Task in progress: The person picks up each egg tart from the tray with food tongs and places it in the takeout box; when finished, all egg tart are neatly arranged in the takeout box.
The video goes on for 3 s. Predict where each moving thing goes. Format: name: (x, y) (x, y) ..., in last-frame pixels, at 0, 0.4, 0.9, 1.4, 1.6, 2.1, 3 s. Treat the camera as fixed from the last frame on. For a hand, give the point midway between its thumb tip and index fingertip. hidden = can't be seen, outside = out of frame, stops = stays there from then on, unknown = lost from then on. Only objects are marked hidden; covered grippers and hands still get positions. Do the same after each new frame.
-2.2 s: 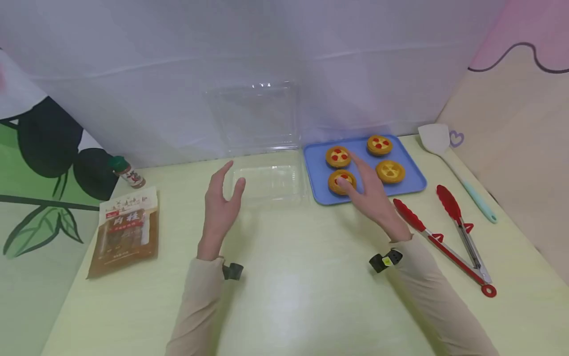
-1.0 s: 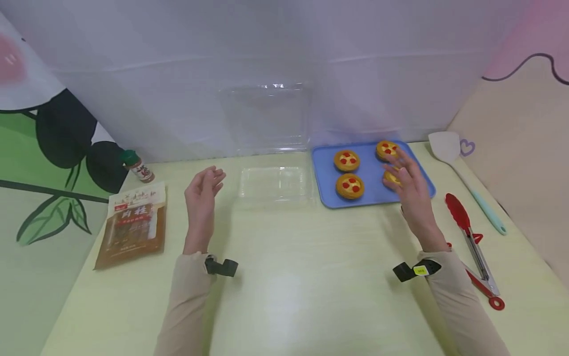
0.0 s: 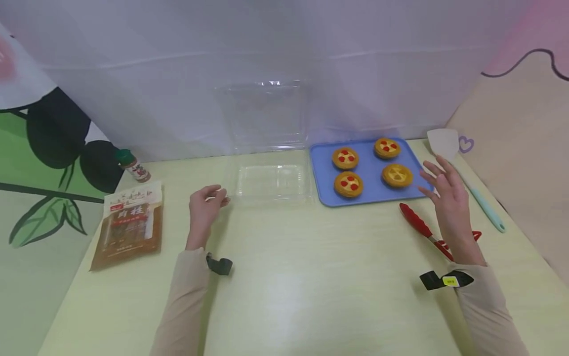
red and steel food tongs: (447, 242) (447, 242) (447, 242) (463, 238) (464, 238) (461, 198) (436, 157)
right hand: (425, 165) (446, 174) (453, 231) (444, 254) (445, 254) (441, 209) (418, 168)

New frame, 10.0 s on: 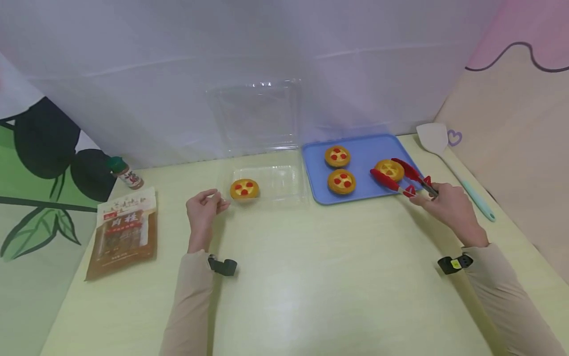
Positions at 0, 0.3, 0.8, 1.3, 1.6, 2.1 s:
red and steel food tongs: (418, 187) (418, 186) (405, 180) (369, 176) (337, 178) (300, 174)
egg tart with yellow topping: (389, 171) (388, 171) (372, 161) (332, 159) (302, 164) (271, 168)
right hand: (413, 201) (412, 202) (397, 194) (361, 187) (331, 187) (300, 187)

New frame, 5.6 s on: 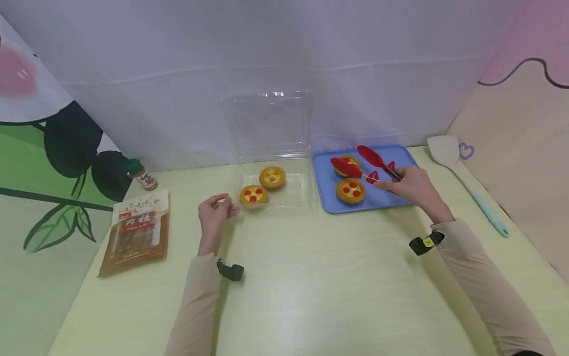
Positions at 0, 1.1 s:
red and steel food tongs: (381, 173) (370, 170)
right hand: (376, 187) (366, 179)

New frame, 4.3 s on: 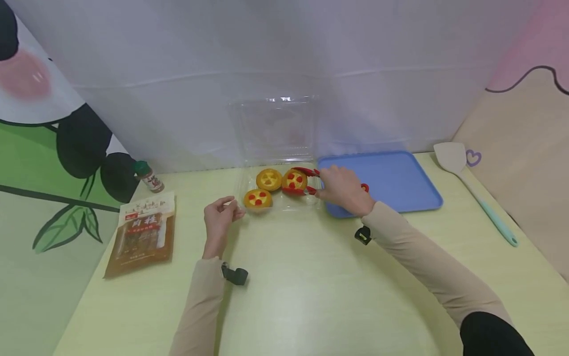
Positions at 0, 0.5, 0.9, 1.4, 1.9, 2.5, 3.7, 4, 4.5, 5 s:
red and steel food tongs: (317, 182) (318, 182) (320, 181) (327, 181) (352, 181) (379, 187) (389, 207) (390, 207) (392, 204) (377, 195)
egg tart with red topping: (355, 200) (355, 200) (355, 200) (355, 200) (355, 200) (355, 200) (355, 200) (356, 196) (355, 190) (336, 181)
right hand: (314, 191) (317, 192) (317, 188) (321, 189) (345, 194) (370, 201) (383, 214) (384, 214) (386, 211) (371, 202)

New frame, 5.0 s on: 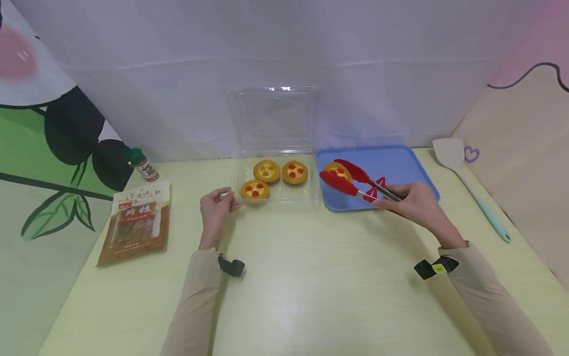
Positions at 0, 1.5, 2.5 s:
red and steel food tongs: (375, 190) (320, 181) (315, 182)
egg tart with red topping: (336, 175) (287, 180) (285, 186)
right hand: (369, 196) (317, 195) (317, 191)

